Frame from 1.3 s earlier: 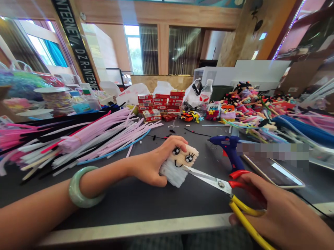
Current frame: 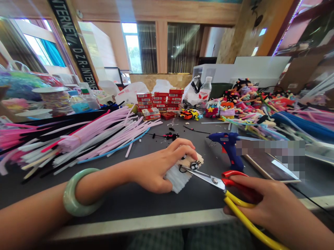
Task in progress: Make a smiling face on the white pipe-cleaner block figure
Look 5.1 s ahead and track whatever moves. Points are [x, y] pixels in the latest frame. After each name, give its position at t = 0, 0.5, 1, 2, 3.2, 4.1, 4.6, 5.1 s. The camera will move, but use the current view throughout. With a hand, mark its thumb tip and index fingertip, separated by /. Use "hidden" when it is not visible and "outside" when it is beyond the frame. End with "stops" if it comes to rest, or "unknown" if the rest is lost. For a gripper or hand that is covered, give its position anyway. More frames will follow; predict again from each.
white pipe-cleaner block figure with smiling face: [183, 170] [184, 169] [183, 172] [182, 155] [183, 158] [176, 145] [173, 142] [170, 138]
scissors with red and yellow handles: [225, 187] [224, 187] [224, 189] [227, 179] [225, 180] [229, 183] [230, 181] [223, 188]
left hand: [167, 184]/[201, 164] [182, 196]/[199, 163] [176, 202]/[198, 161] [180, 173]/[193, 144] [183, 177]/[193, 147] [180, 161]/[178, 133] [180, 157]/[173, 130] [179, 153]/[171, 128]
right hand: [223, 204]/[218, 186] [224, 202]/[218, 188] [225, 199]/[223, 192] [223, 190]/[232, 177] [224, 189]/[229, 176] [228, 200]/[237, 180] [228, 200]/[235, 174] [232, 207]/[226, 178]

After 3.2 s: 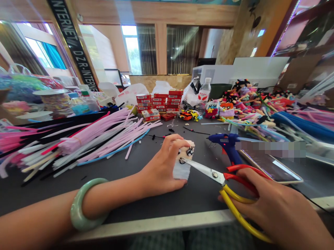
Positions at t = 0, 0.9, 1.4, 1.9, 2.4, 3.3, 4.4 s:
white pipe-cleaner block figure with smiling face: [183, 160] [175, 146] [173, 144] [170, 140] [174, 145] stops
scissors with red and yellow handles: [224, 181] [229, 184] [229, 183] [223, 190] [223, 189] [223, 188] [224, 186]
left hand: [183, 178]/[192, 148] [180, 163]/[178, 135] [180, 159]/[172, 131] [179, 154]/[170, 130] [186, 169]/[176, 135] [180, 159]/[176, 136] [180, 157]/[174, 136]
right hand: [224, 191]/[229, 177] [228, 202]/[237, 181] [228, 202]/[235, 175] [233, 209]/[226, 179] [232, 207]/[226, 182] [236, 204]/[234, 182] [228, 205]/[228, 180]

